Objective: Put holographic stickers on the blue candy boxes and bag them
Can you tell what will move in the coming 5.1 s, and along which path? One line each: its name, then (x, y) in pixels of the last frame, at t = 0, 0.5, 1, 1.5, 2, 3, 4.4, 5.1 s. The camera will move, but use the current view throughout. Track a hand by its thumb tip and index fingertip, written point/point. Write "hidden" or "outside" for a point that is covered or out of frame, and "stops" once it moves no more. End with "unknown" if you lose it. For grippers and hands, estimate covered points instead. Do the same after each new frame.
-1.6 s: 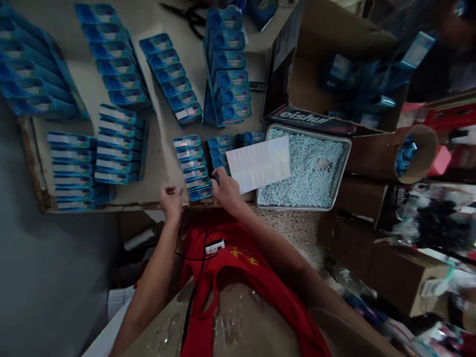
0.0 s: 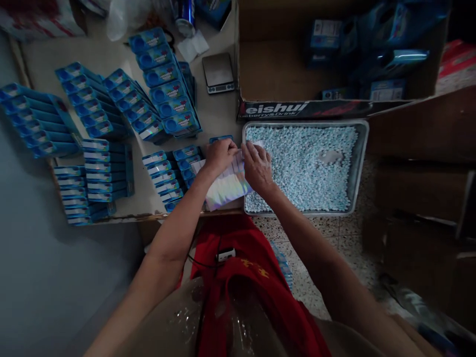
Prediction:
holographic sticker sheet: (228, 179) (229, 172) (255, 174) stops
holographic sticker strip: hidden (247, 160) (222, 196) (199, 226) (174, 215) (131, 202) stops
holographic sticker strip: hidden hidden (235, 226) (212, 250) (187, 226) (191, 225) (226, 176) (184, 170)
left hand: (238, 150)/(236, 153) (234, 149)/(233, 152) (213, 182)/(219, 181) (200, 216)/(197, 213) (164, 217)/(157, 215) (168, 211)/(181, 215) (222, 152)/(223, 156) (177, 172)/(177, 176)
right hand: (249, 162)/(241, 144) (248, 172)/(244, 163) (234, 207)/(238, 210) (206, 229)/(215, 230) (181, 209)/(188, 210) (179, 206)/(191, 207) (233, 182)/(238, 166) (188, 164)/(199, 156)

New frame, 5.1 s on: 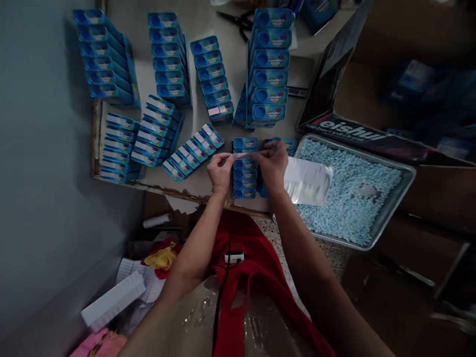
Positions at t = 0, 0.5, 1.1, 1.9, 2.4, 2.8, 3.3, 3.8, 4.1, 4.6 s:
holographic sticker sheet: (306, 181) (306, 181) (306, 181) (306, 181) (315, 175) (300, 177) (303, 177) (308, 181) (313, 180) (310, 187)
holographic sticker strip: (244, 155) (240, 142) (238, 143) (240, 140) (244, 134) stops
left hand: (236, 154)/(233, 157) (231, 138)/(228, 142) (231, 138)/(230, 145) (236, 135)/(236, 143) (292, 153)/(291, 152) (322, 162)/(325, 162) (335, 162)/(335, 164) (344, 168)/(345, 173) (342, 170)/(345, 173) (350, 178)/(348, 179)
right hand: (252, 150)/(264, 146) (247, 141)/(262, 134) (249, 140)/(260, 132) (251, 133)/(259, 136) (288, 164)/(287, 160) (344, 181)/(342, 173) (342, 179)/(337, 169) (352, 178)/(348, 169) (351, 191)/(350, 192) (357, 188)/(353, 179)

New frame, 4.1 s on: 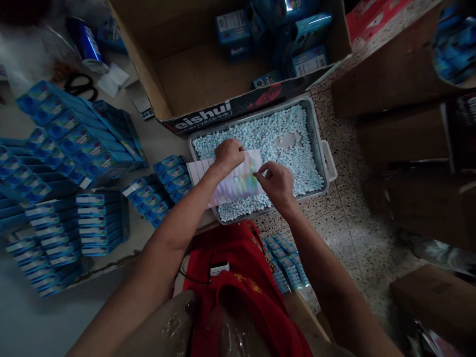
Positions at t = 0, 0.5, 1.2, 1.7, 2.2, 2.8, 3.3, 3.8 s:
holographic sticker strip: hidden hidden hidden (251, 192) (279, 157) (267, 183) (204, 219) (142, 212)
left hand: (241, 155)/(245, 157) (248, 160)/(250, 160) (257, 157)/(260, 158) (258, 170)/(262, 171) (257, 166)/(262, 165) (246, 178)/(249, 177) (196, 215)/(195, 213) (132, 220)/(136, 221)
right hand: (256, 171)/(258, 171) (260, 165)/(255, 157) (267, 174)/(267, 175) (257, 192)/(254, 193) (280, 166)/(276, 168) (263, 190)/(267, 192) (205, 226)/(219, 224) (148, 204)/(156, 204)

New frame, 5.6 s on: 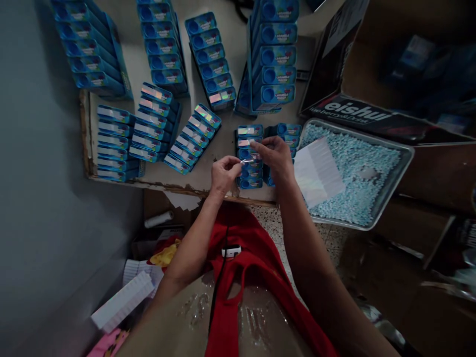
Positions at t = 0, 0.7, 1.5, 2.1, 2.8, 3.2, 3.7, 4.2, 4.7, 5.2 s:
holographic sticker sheet: (318, 173) (318, 173) (318, 173) (318, 173) (318, 173) (320, 166) (332, 166) (356, 167) (364, 164) (387, 180)
holographic sticker strip: (248, 161) (245, 166) (241, 156) (244, 152) (253, 147) (258, 144) stops
left hand: (244, 164)/(241, 166) (236, 172)/(234, 172) (232, 158)/(231, 160) (237, 153)/(233, 157) (277, 145)/(272, 145) (310, 148)/(312, 137) (321, 145)/(324, 133) (336, 160)/(331, 145) (328, 156)/(328, 151) (401, 141)/(390, 140)
right hand: (250, 141)/(261, 144) (253, 160)/(257, 153) (252, 153)/(258, 147) (253, 145)/(261, 144) (314, 167)/(318, 166) (332, 188)/(324, 192) (354, 188)/(350, 191) (373, 195)/(377, 182) (390, 198)/(387, 186) (411, 176)/(388, 177)

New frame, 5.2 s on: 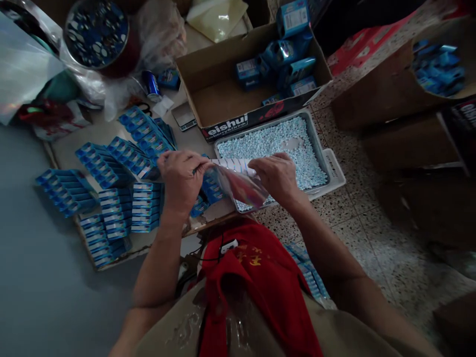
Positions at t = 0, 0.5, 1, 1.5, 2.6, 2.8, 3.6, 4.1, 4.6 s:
holographic sticker sheet: (237, 178) (226, 169) (225, 189) (228, 189) (251, 185) (250, 185) (253, 184) (257, 182) (255, 174)
holographic sticker strip: hidden hidden hidden hidden hidden hidden hidden (235, 176) (222, 185)
left hand: (213, 161)/(211, 162) (218, 149)/(216, 156) (225, 161)/(224, 165) (211, 163)/(202, 165) (222, 167)/(227, 171) (222, 167)/(227, 173) (226, 169)/(229, 173) (231, 161)/(233, 165) (205, 172)/(221, 181)
right hand: (251, 166)/(247, 171) (234, 161)/(230, 151) (241, 161)/(248, 168) (254, 166)/(258, 168) (228, 169)/(224, 166) (229, 174)/(221, 168) (231, 176)/(226, 170) (236, 178)/(236, 181) (224, 184)/(232, 188)

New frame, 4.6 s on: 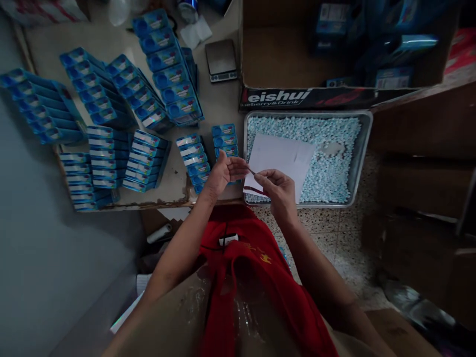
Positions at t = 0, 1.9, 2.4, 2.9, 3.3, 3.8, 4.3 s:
holographic sticker strip: (251, 172) (195, 173) stops
holographic sticker strip: hidden (200, 185) (188, 193) (192, 187) (197, 185) (196, 179) hidden
left hand: (234, 147)/(245, 163) (182, 179)/(183, 180) (186, 192)/(190, 195) (189, 186)/(191, 191) (192, 184)/(194, 187) (182, 167)/(179, 166) (268, 130)/(263, 125)
right hand: (255, 172)/(258, 178) (202, 169)/(209, 169) (191, 182)/(206, 178) (203, 180)/(210, 177) (208, 178)/(212, 174) (232, 170)/(232, 165) (286, 143)/(277, 145)

